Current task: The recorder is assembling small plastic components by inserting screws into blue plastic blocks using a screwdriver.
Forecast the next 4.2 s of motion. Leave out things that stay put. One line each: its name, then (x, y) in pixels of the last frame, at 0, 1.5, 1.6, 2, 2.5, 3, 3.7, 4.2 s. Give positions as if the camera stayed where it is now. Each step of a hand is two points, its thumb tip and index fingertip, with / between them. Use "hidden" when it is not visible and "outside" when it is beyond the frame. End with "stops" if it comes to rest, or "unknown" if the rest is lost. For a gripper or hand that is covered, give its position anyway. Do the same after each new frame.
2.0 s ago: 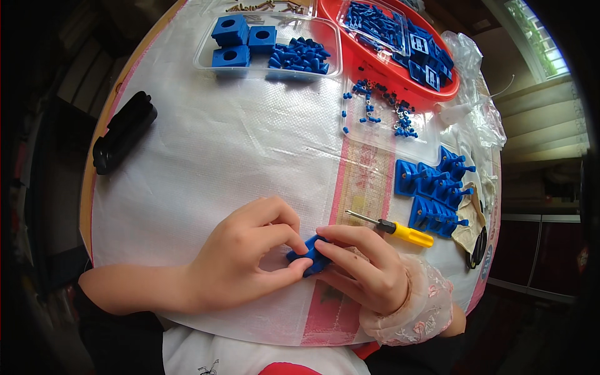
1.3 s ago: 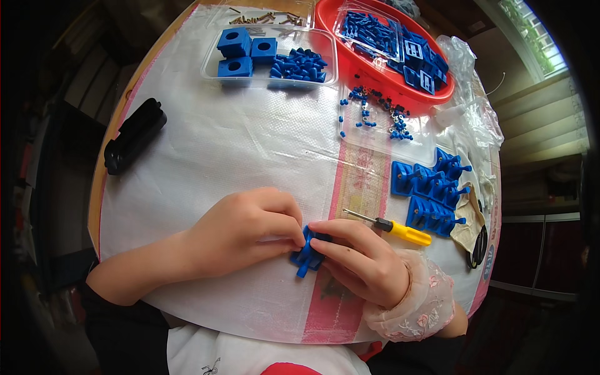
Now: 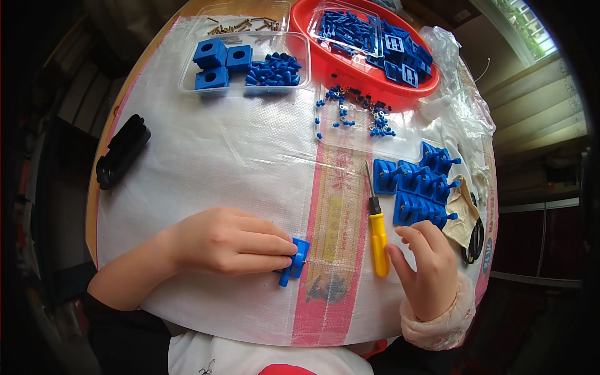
blue plastic bracket with lever: (295, 260) (291, 245) stops
yellow-handled screwdriver: (377, 219) (354, 262) (355, 263) (356, 262) (354, 259) (354, 260) (353, 266) (353, 265)
left hand: (272, 261)/(284, 261) (271, 246)/(281, 244) (270, 247)/(281, 245) stops
right hand: (392, 251)/(401, 229) (372, 277)/(369, 259) (373, 275)/(370, 258) (378, 272)/(373, 254) (380, 269)/(373, 247) (366, 274)/(367, 254) (359, 280)/(369, 260) (360, 279)/(373, 265)

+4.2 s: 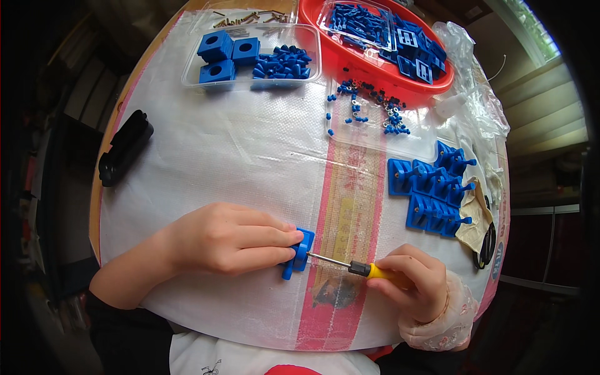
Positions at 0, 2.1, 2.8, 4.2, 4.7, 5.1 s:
yellow-handled screwdriver: (363, 269) (362, 270) (361, 270) (369, 257) (368, 264) (370, 257)
left hand: (276, 254)/(287, 250) (276, 252)/(287, 249) (270, 256)/(294, 252) (286, 262)/(301, 248) (287, 260)/(304, 231) (290, 261)/(306, 227)
right hand: (369, 284)/(384, 270) (370, 282)/(380, 265) (365, 284)/(377, 267) (379, 269)/(383, 252) (375, 280)/(378, 257) (377, 273)/(387, 255)

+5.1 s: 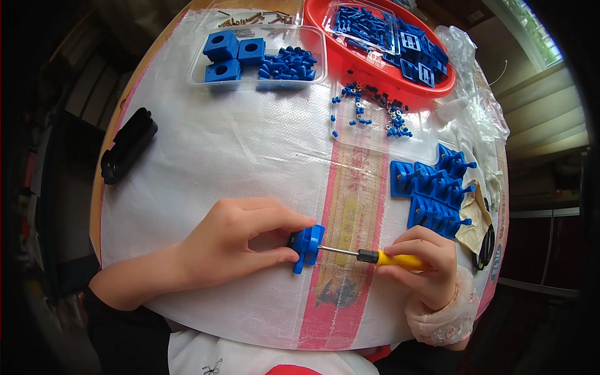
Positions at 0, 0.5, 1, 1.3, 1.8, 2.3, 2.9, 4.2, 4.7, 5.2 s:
left hand: (294, 260)/(310, 227) (292, 262)/(310, 232) (288, 262)/(308, 240) stops
right hand: (378, 273)/(389, 255) (378, 275)/(391, 257) (380, 274)/(397, 258) (380, 276)/(399, 258) (378, 281)/(397, 261) (383, 274)/(398, 255) (383, 273)/(398, 254) (385, 272)/(398, 251) (382, 277)/(401, 259) (380, 277)/(395, 262)

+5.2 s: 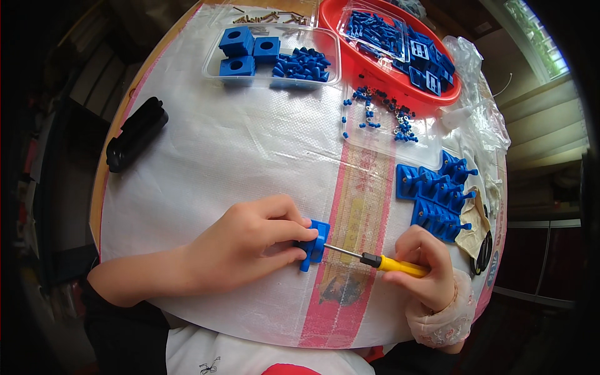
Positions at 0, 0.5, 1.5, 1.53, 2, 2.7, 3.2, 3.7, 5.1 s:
right hand: (383, 277)/(397, 263) (385, 274)/(397, 256) (393, 277)/(400, 260) (393, 276)/(400, 259) (389, 280)/(405, 262) (390, 276)/(406, 261) (390, 269)/(405, 251) (382, 276)/(399, 255) (384, 274)/(400, 253)

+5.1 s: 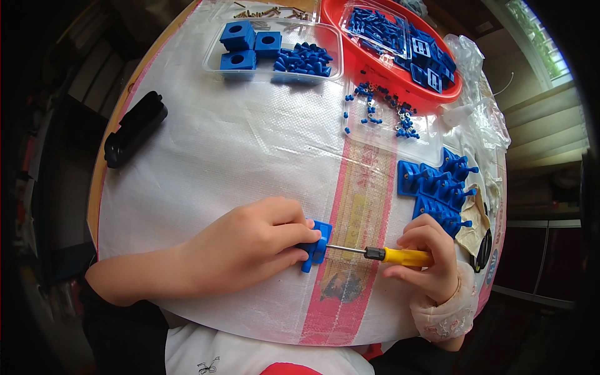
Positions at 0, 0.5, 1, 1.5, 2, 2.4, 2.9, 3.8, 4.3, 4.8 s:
yellow-handled screwdriver: (380, 254) (378, 254) (379, 252) (379, 255) (378, 256) (378, 258) (380, 254) (387, 258) (385, 266) (382, 268)
right hand: (384, 271)/(400, 249) (386, 272)/(400, 249) (386, 271)/(398, 250) (386, 271)/(396, 250) (383, 273)/(396, 252) (382, 273)/(392, 249) (386, 263)/(398, 245) (391, 272)/(400, 249) (395, 270)/(394, 262) (396, 270)/(392, 266)

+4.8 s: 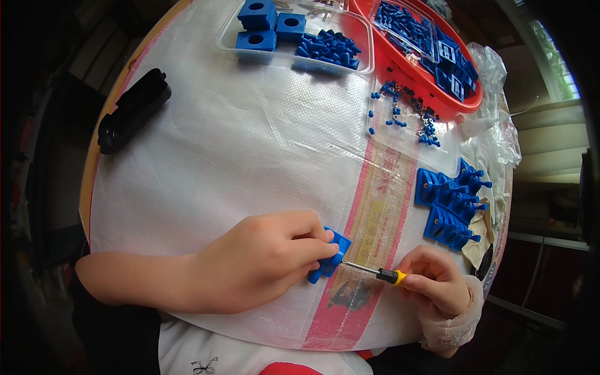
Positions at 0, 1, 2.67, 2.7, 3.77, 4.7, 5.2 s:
yellow-handled screwdriver: (391, 277) (389, 273) (386, 269) (385, 270) (390, 259) stops
left hand: (313, 270)/(333, 253) (305, 262)/(328, 251) (310, 260)/(332, 241) (310, 260)/(332, 241) unknown
right hand: (405, 280)/(400, 275) (390, 288)/(403, 271) (390, 284)/(396, 257) (389, 284)/(395, 258) (401, 274)/(413, 259) (398, 274)/(412, 255) (404, 275)/(413, 255)

